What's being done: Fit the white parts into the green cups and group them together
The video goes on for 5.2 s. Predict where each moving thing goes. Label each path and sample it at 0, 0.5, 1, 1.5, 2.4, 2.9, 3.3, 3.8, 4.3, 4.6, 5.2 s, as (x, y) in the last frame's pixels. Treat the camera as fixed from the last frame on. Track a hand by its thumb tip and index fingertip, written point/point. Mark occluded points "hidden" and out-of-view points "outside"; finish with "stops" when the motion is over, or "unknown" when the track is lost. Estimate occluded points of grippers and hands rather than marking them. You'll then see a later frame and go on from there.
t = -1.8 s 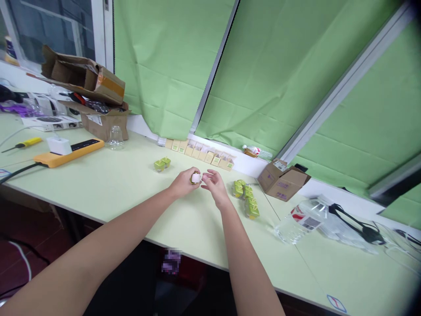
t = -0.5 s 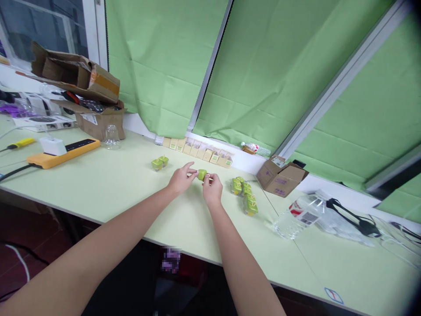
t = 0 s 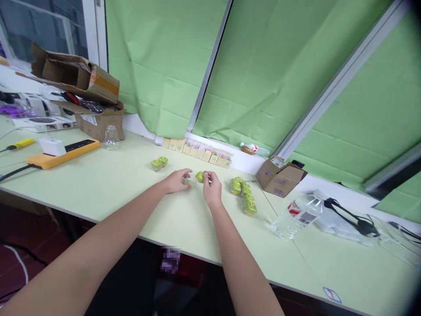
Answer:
small green cup: (200, 176) (194, 183) (175, 167) (169, 164) stops
small green cup: (236, 188) (236, 188) (236, 188) (236, 188) (234, 186) (194, 184) (206, 184) (201, 183) (201, 181) (202, 181) (198, 185)
left hand: (191, 186)/(193, 173) (196, 191)/(200, 181) (177, 171)/(176, 166) (187, 177)/(184, 172) (191, 183)/(191, 178) (202, 192)/(202, 184) (193, 185)/(193, 175) (197, 187)/(207, 179) (195, 186)/(205, 178) (195, 186)/(205, 179) (196, 189)/(209, 180)
right hand: (206, 174)/(203, 174) (197, 180)/(194, 180) (205, 176)/(203, 178) (206, 176)/(204, 178) (235, 186)/(232, 183) (198, 181)/(200, 179) (209, 180)/(212, 178) (203, 179)/(202, 179) (198, 180)/(198, 179) (197, 181)/(197, 180) (200, 182)/(199, 186)

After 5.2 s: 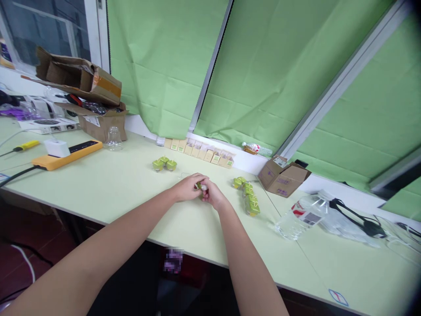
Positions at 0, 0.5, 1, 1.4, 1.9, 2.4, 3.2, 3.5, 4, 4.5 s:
small green cup: (200, 185) (198, 184) (198, 180) (200, 180) (202, 181) (202, 182) (195, 174) (195, 172) (197, 173) (199, 176)
small white insert: (204, 188) (212, 184) hidden hidden hidden hidden (211, 190) (211, 190) (211, 190) hidden
left hand: (199, 190)/(211, 181) (195, 182)/(202, 179) (196, 179)/(201, 176) (199, 186)/(206, 178) (201, 185)/(209, 179) (201, 185)/(210, 178) (196, 179)/(202, 169) (195, 178)/(199, 167) (197, 180)/(201, 169) (198, 182)/(205, 173)
right hand: (202, 183)/(201, 186) (209, 186)/(211, 182) (202, 181)/(200, 180) (203, 182)/(202, 182) (205, 182)/(204, 182) (205, 181)/(203, 181) (212, 174)/(212, 176) (214, 176)/(217, 176) (208, 176)/(211, 174) (205, 179)/(203, 177)

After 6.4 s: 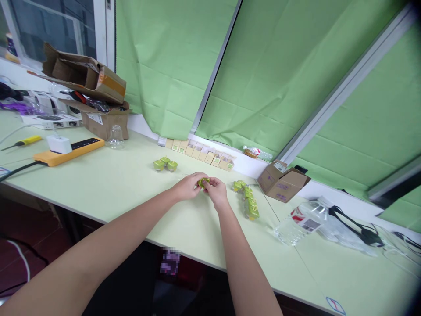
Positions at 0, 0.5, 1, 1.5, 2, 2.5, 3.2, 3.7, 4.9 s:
left hand: (200, 187)/(209, 179) (199, 189)/(211, 181) (202, 190)/(211, 183) (203, 190)/(209, 182) (202, 189)/(208, 179) (202, 188)/(208, 178) (208, 182)/(206, 169) (209, 185)/(208, 171) (196, 183)/(206, 173)

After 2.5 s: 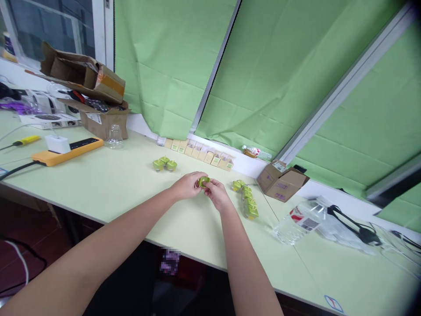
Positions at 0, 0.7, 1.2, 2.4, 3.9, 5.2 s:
left hand: (201, 188)/(208, 178) (207, 182)/(206, 169) (208, 184)/(208, 171) (195, 183)/(205, 173) stops

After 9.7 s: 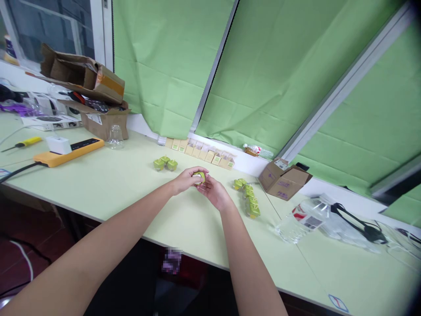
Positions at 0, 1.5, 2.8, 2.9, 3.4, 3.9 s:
small green cup: (201, 176) (206, 179) (199, 184) (198, 184) (192, 181) (168, 163)
left hand: (204, 180)/(209, 172) (207, 182)/(204, 170) (198, 194)/(202, 184) (198, 194)/(203, 184) (194, 187)/(192, 183) (174, 169)/(166, 166)
right hand: (207, 175)/(204, 176) (206, 177)/(205, 177) (203, 179)/(200, 180) (202, 180)/(199, 181) (200, 181)/(201, 183) (204, 180)/(203, 184)

